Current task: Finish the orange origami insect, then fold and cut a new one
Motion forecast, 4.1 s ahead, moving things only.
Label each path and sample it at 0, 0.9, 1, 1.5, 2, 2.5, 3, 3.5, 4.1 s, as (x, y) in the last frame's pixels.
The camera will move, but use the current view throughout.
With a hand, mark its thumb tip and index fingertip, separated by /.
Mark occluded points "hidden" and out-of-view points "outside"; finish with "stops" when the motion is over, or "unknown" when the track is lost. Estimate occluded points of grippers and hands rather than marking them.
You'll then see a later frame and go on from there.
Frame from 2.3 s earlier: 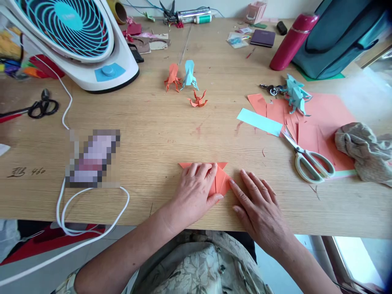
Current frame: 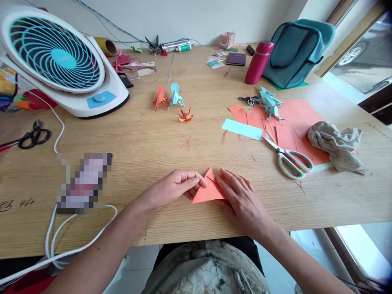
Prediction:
folded orange origami paper: (209, 189) (223, 192) (223, 192) (224, 190) (226, 194) (225, 195) (223, 192) (220, 189) (221, 192)
left hand: (203, 183)/(205, 190) (211, 193)/(217, 198) (211, 194)/(217, 198) (214, 195)/(216, 199) (212, 197)/(214, 201) (212, 199)/(213, 202) (213, 199)/(212, 203) (208, 201)/(213, 204) (211, 202)/(214, 205)
right hand: (221, 198)/(216, 178) (229, 228)/(216, 217) (229, 227)/(217, 217) (243, 227)/(224, 212) (248, 232)/(234, 212) (238, 221)/(225, 211) (236, 224)/(221, 213) (232, 200)/(229, 205) (228, 210)/(216, 199)

